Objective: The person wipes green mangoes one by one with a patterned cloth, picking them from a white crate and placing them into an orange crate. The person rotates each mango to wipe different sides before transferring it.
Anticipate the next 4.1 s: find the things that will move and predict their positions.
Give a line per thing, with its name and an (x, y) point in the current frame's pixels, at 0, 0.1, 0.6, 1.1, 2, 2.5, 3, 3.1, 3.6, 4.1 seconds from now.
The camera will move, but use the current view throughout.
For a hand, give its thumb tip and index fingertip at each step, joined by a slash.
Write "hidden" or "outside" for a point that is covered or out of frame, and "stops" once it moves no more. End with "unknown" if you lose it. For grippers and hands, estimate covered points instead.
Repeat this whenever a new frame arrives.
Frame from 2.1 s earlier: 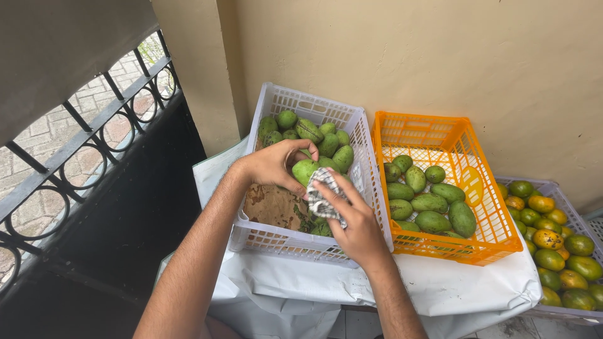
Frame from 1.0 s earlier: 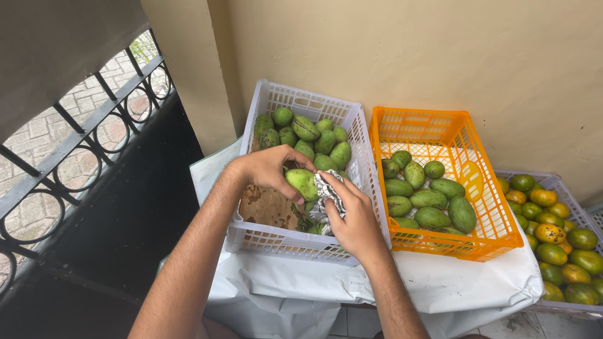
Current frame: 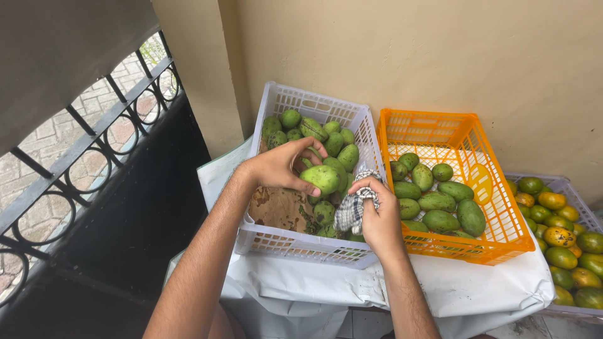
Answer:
patterned cloth: (358, 200) (360, 202) (354, 189) (362, 199) (354, 191) (338, 194) (334, 192) (334, 192) (347, 192) (341, 185)
left hand: (319, 195)/(324, 156) (317, 197)/(324, 159) (319, 198)/(326, 159) (317, 197)/(322, 159) (320, 198)/(329, 168) (321, 201)/(332, 170) (320, 201)/(328, 170) (320, 202)/(330, 171) (316, 198)/(328, 164) (318, 197)/(323, 168)
right hand: (369, 196)/(350, 190) (367, 194)/(348, 193) (359, 203)/(376, 159) (380, 190)/(361, 190) (343, 195)/(363, 177) (329, 197)/(333, 166) (329, 209)/(316, 200) (336, 202)/(323, 191) (344, 186)/(342, 171) (344, 197)/(323, 179)

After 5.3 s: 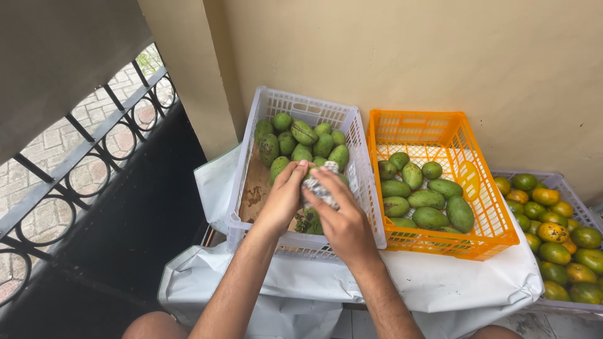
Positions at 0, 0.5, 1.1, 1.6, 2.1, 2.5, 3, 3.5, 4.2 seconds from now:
patterned cloth: (322, 186) (345, 179) (324, 179) (340, 178) (341, 180) (332, 186) (351, 180) (331, 181) (342, 180)
light green mango: (309, 176) (312, 178) (312, 187) (316, 180) (313, 185) (311, 180) (329, 192) (349, 192) hidden
left hand: (307, 160)/(320, 168) (295, 154)/(307, 162) (302, 172)/(319, 173) (321, 188)/(318, 151) (331, 181)/(319, 162) (316, 166)/(314, 170) (309, 159)/(318, 178) (332, 180)/(339, 179) (357, 208)/(369, 183)
right hand: (318, 201)/(300, 187) (345, 189)/(340, 159) (330, 188)/(311, 167) (344, 188)/(336, 164) (351, 189)/(335, 168) (341, 197)/(318, 170) (309, 200)/(330, 176) (346, 190)/(337, 159) (326, 200)/(338, 168)

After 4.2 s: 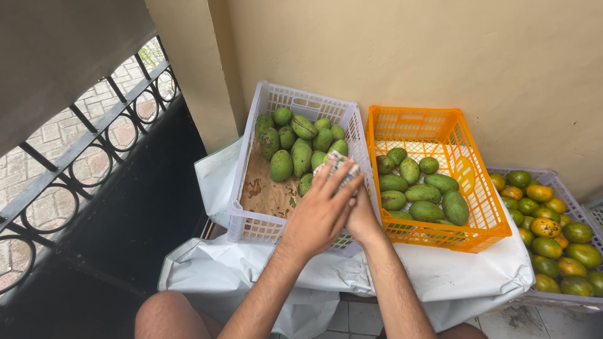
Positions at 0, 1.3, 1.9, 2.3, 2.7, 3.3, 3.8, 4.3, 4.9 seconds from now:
patterned cloth: (340, 169) (340, 178) (342, 163) (338, 163) (355, 167) (359, 170) (348, 168) (332, 167) (314, 167)
light green mango: hidden hidden hidden (344, 183) (347, 184) (351, 187) (361, 172) (375, 166) (359, 175)
left hand: (355, 197)/(366, 173) (343, 205)/(366, 195) (338, 189)/(360, 176) (334, 184)/(352, 170) (340, 187)/(368, 178) (348, 176)/(360, 163) (340, 173)/(353, 156) (347, 185)/(373, 165) (308, 156)/(321, 142)
right hand: (324, 191)/(337, 160) (328, 193)/(339, 173) (321, 191)/(341, 160) (323, 192)/(344, 160) (353, 188)/(362, 156) (367, 183)/(359, 160) (343, 183)/(367, 162) (378, 179)/(381, 155) (344, 207)/(379, 156)

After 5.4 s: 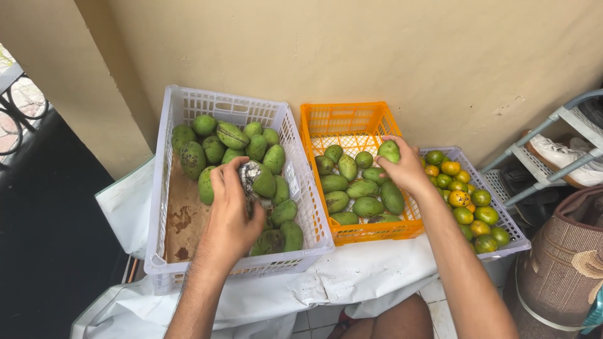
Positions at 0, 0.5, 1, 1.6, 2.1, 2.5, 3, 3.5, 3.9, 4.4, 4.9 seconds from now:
patterned cloth: (249, 179) (198, 182) (190, 186) (265, 212) (272, 213) (270, 195) (258, 202) (269, 208) (293, 216) (290, 229) (279, 213)
light green mango: (389, 153) (387, 159) (385, 168) stops
green mango: (263, 181) (263, 181) (251, 192) (275, 222) (280, 217) (274, 230) (272, 229) (276, 225) (266, 210) (277, 223) (288, 236)
left hand: (254, 211)/(247, 159) (191, 196)/(201, 171) (194, 197)/(190, 163) (253, 215)/(260, 165) (264, 231)/(272, 178) (254, 212)/(271, 200) (257, 216)/(254, 202) (252, 213)/(265, 173) (269, 225)/(296, 196) (271, 230)/(299, 207) (252, 218)/(286, 189)
right hand: (375, 162)/(383, 138) (361, 167)/(345, 148) (258, 197)/(256, 159) (281, 199)/(284, 180) (281, 204)/(286, 178) (290, 199)/(291, 179) (295, 197)/(281, 178) (287, 207)/(278, 176) (289, 205)/(284, 170) (268, 235)/(287, 180) (272, 226)/(274, 188)

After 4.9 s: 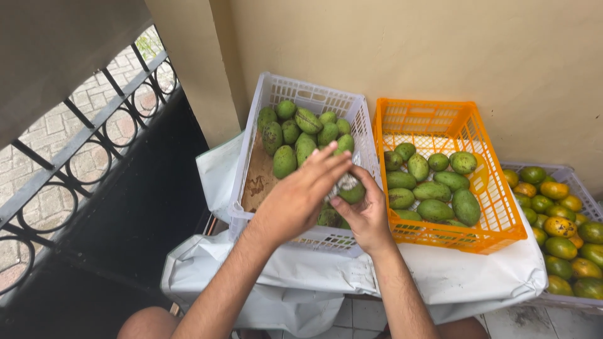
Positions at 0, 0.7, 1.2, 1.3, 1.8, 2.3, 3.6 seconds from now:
patterned cloth: (344, 183) (361, 209) (357, 199) (357, 199) (358, 195) (359, 192) (373, 179)
green mango: (351, 189) (339, 184) (330, 181) (328, 180) hidden hidden hidden
left hand: (319, 183)/(354, 160) (357, 203)/(378, 192) (344, 195)/(370, 176) (364, 214)/(382, 201) (355, 196)/(374, 185) (340, 191)/(366, 173) (353, 185)/(370, 147)
right hand: (335, 197)/(342, 164) (323, 207)/(336, 171) (320, 207)/(341, 172) (322, 206)/(341, 172) (325, 208)/(343, 174) (333, 209)/(362, 162) (366, 188)/(356, 151)

